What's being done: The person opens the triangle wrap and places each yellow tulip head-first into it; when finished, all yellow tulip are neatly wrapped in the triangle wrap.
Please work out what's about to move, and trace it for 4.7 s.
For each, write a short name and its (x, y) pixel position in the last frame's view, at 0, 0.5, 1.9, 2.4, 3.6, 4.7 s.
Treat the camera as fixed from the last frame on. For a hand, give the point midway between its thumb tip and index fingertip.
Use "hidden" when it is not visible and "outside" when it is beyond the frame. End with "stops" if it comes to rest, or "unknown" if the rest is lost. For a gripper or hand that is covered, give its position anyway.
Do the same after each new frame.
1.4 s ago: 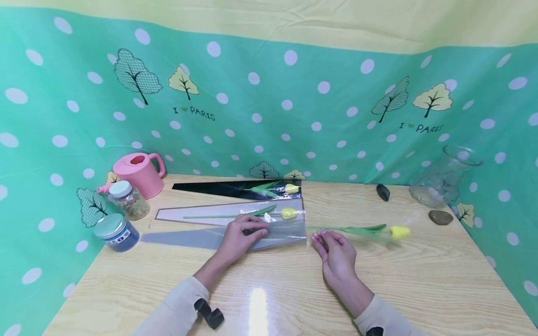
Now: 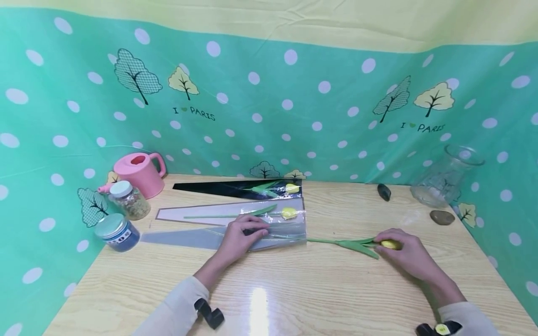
yellow tulip with green stem: (340, 243) (328, 240) (292, 239) (292, 239) (279, 238) (260, 239)
right hand: (373, 246) (361, 243) (337, 233) (342, 238) (323, 237) (298, 241)

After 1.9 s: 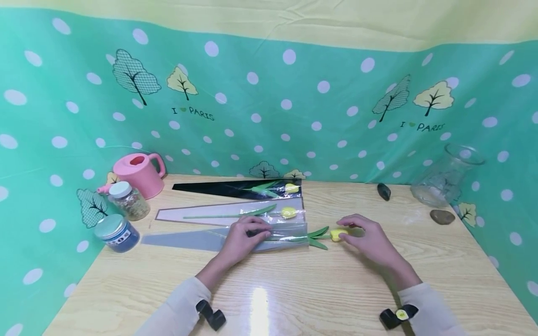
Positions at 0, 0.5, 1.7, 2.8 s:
yellow tulip with green stem: (292, 239) (292, 239) (278, 239) (260, 239)
right hand: (336, 233) (341, 237) (323, 237) (298, 241)

